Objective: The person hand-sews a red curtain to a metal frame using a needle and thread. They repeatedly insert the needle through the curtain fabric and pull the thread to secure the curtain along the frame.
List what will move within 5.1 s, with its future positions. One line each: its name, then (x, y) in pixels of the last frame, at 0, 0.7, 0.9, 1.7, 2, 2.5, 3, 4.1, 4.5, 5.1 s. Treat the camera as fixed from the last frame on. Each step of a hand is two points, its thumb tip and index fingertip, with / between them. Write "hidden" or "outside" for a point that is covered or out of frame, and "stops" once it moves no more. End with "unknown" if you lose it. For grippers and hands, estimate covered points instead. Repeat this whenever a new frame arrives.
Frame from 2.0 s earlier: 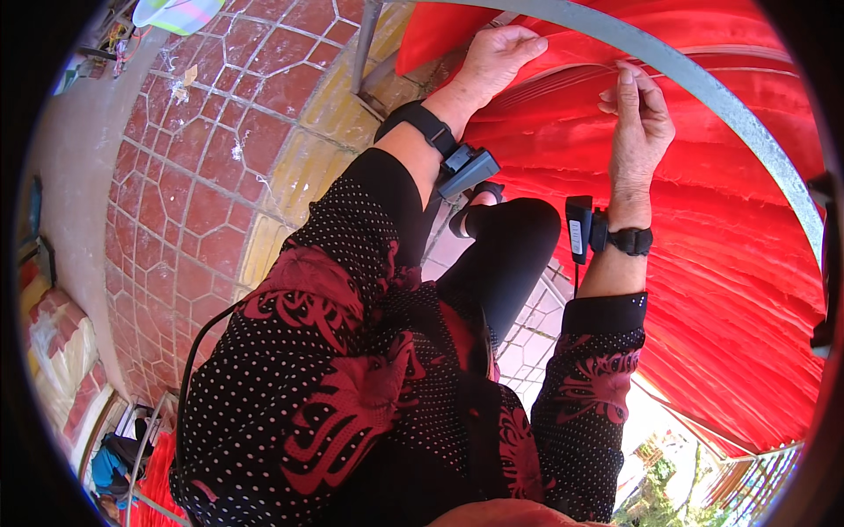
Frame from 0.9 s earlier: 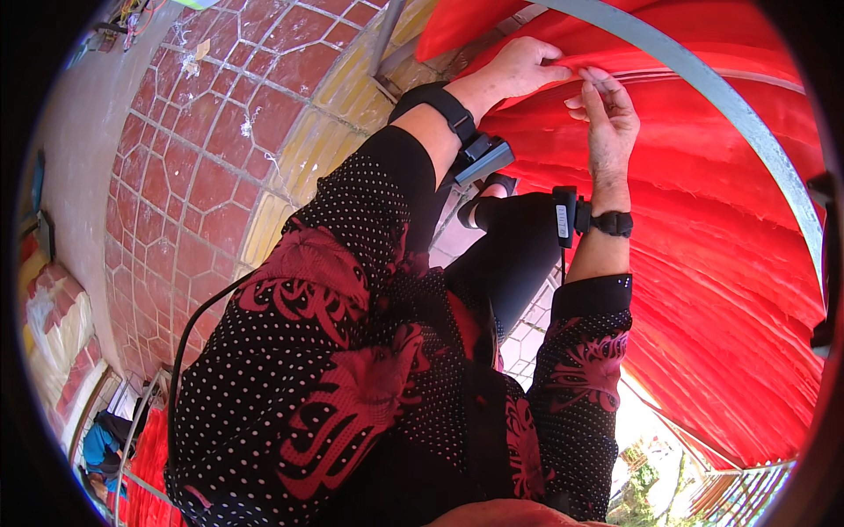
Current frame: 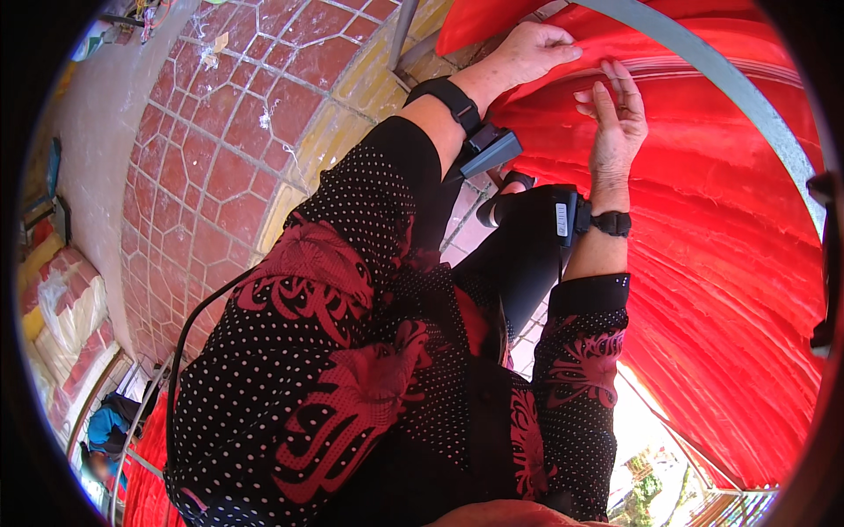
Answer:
red pleated curtain fabric: (699, 231) (698, 247) (704, 240) hidden hidden hidden hidden hidden hidden (823, 198)
thin white threads: (646, 65) (665, 85) (655, 99) hidden hidden hidden hidden hidden hidden hidden
left hand: (580, 56)/(578, 52) (583, 111)/(578, 104) (579, 118)/(573, 113) (561, 119)/(555, 118) unknown
right hand: (599, 85)/(610, 62) (605, 90)/(612, 90) (606, 103)/(608, 99) unknown

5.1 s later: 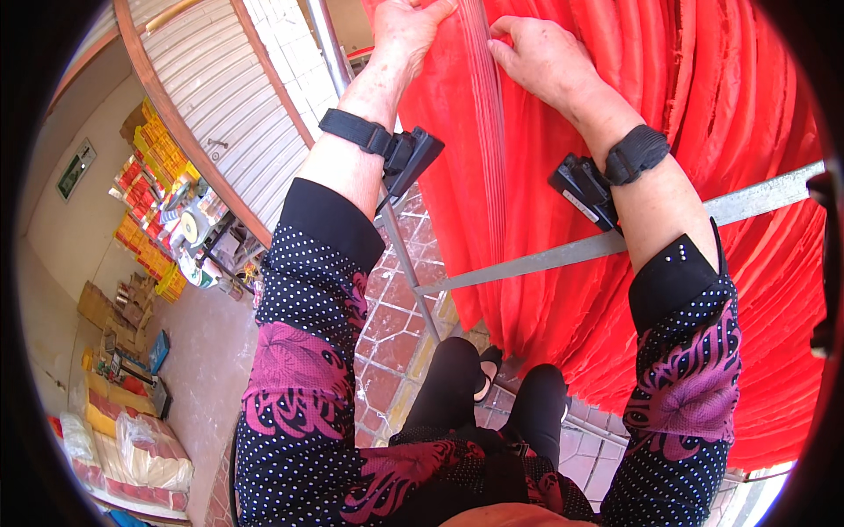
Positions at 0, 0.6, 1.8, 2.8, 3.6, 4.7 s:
red pleated curtain fabric: (607, 217) (610, 212) (606, 215) (599, 220) (592, 209) (607, 197)
thin white threads: (485, 112) (500, 117) (507, 113) (494, 99) (498, 108) (521, 123)
left hand: (448, 2)/outside (472, 23)/(476, 21) (465, 23)/(464, 21) (495, 109)/(495, 108) (494, 107)/(498, 105) (520, 174)/(523, 186)
right hand: (490, 37)/(493, 18) (488, 25)/(488, 34) (503, 16)/(504, 22) (478, 69)/(479, 74) (493, 86)/(493, 91) (520, 94)/(514, 82)

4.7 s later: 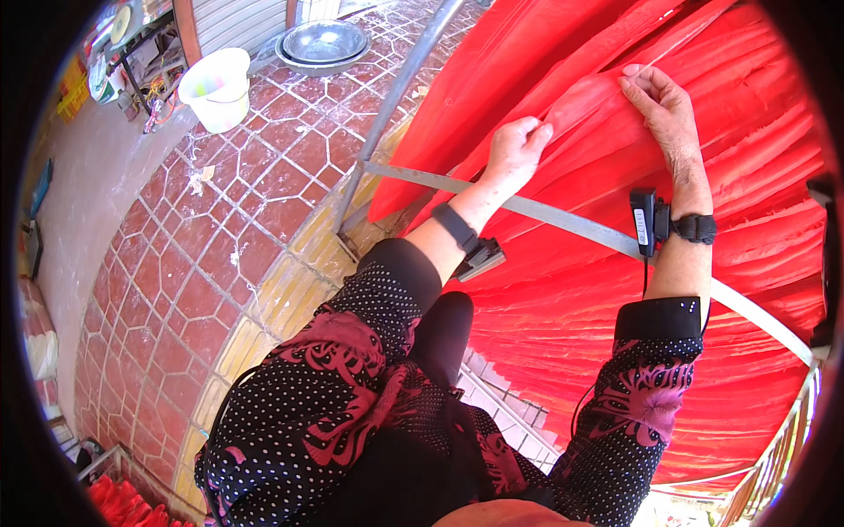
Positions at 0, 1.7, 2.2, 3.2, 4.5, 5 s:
red pleated curtain fabric: (620, 211) (577, 245) (580, 248) (574, 244) stops
thin white threads: (593, 95) (550, 115) (546, 114) (540, 113) (527, 131) (527, 133)
left hand: (551, 129)/(541, 139) (515, 130)/(513, 143) (511, 125)/(505, 142) stops
right hand: (622, 80)/(622, 66) (556, 99)/(557, 99) (560, 98)/(558, 97) (548, 104)/(548, 104) (543, 107)/(542, 115) (532, 126)/(532, 128)

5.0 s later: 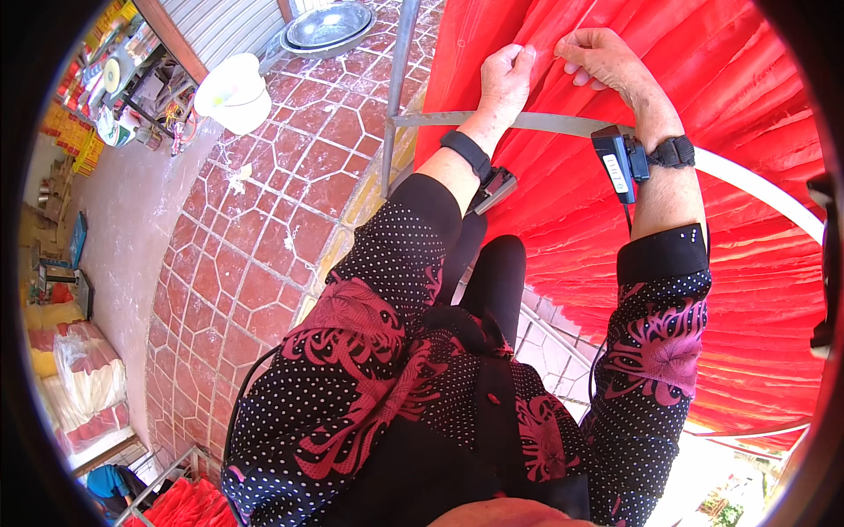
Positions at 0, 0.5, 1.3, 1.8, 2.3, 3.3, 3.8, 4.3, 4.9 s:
red pleated curtain fabric: (633, 171) (630, 173) (668, 142) (676, 144) (679, 136) (678, 139) (684, 140) (670, 139) (667, 142)
thin white threads: (554, 53) (554, 59) (580, 16) (597, 7) outside outside outside outside outside
left hand: (531, 49)/(531, 67) (525, 50)/(525, 64) (528, 70)/(529, 57) (533, 73)/(536, 54) (544, 81)/(561, 65) (569, 73)/(574, 69) (546, 38)/(522, 15) (488, 8)/(495, 17) outside/(452, 6)
right hand: (558, 45)/(560, 49) (547, 52)/(554, 61) (582, 1)/(579, 10) outside outside/(619, 1) outside outside/(637, 3) outside/(636, 1) (648, 9)/(650, 2)

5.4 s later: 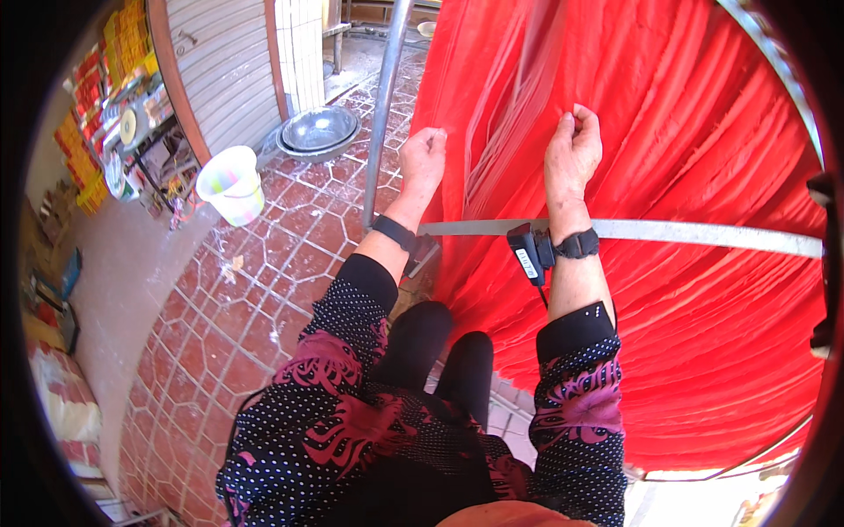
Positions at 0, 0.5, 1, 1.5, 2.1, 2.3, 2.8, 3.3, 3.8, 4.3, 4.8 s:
red pleated curtain fabric: (620, 217) (637, 216) (659, 210) (653, 211) (647, 213) (639, 212) (638, 211) (635, 214) (633, 224) stops
thin white threads: (501, 125) (522, 119) (542, 114) (535, 114) (541, 118) (524, 112) (522, 120) (513, 124) (522, 139) (517, 132) (512, 133)
left hand: (441, 131)/(440, 136) (544, 21)/(555, 18) (540, 24)/(544, 17) (546, 14)/(552, 10) (533, 15)/(535, 6) (524, 19)/(526, 8) (497, 48)/(503, 32) (499, 72)/(504, 58) (516, 101)/(525, 83) (494, 110)/(504, 92) (493, 114)/(506, 95)
right hand: (568, 114)/(571, 108) (569, 118)/(571, 112) (592, 130)/(591, 126) (586, 126)/(586, 122) (583, 125)/(584, 121) stops

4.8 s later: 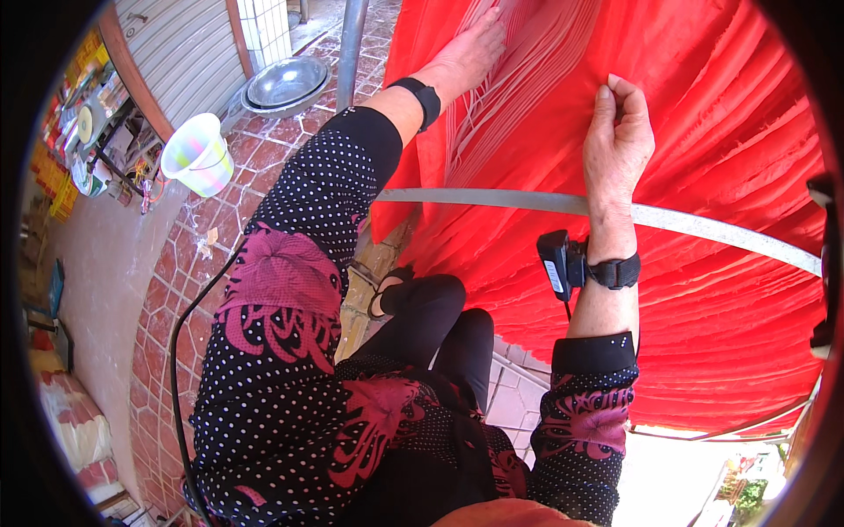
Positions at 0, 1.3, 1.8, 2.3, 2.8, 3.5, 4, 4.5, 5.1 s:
red pleated curtain fabric: (640, 204) (633, 210) (629, 201) (640, 184) (632, 185) (625, 258) (545, 255) (548, 253) (546, 264)
thin white threads: (508, 86) (515, 76) (509, 61) (488, 40) (467, 20) hidden hidden hidden hidden
left hand: (484, 62)/(501, 40) (481, 114)/(499, 95) (484, 91)/(476, 87) (505, 92)/(495, 67) (484, 81)/(483, 75) (469, 178)/(470, 169) (462, 255)/(454, 243) (483, 249)/(467, 252) (506, 276)/(490, 272)
right hand: (605, 87)/(606, 78) (596, 89)/(597, 79) (585, 90)/(587, 77) (548, 100)/(555, 70) (552, 103)/(561, 79) (522, 199)/(520, 172) (492, 316)/(498, 310) (521, 297)/(547, 290) (517, 286)/(516, 293)

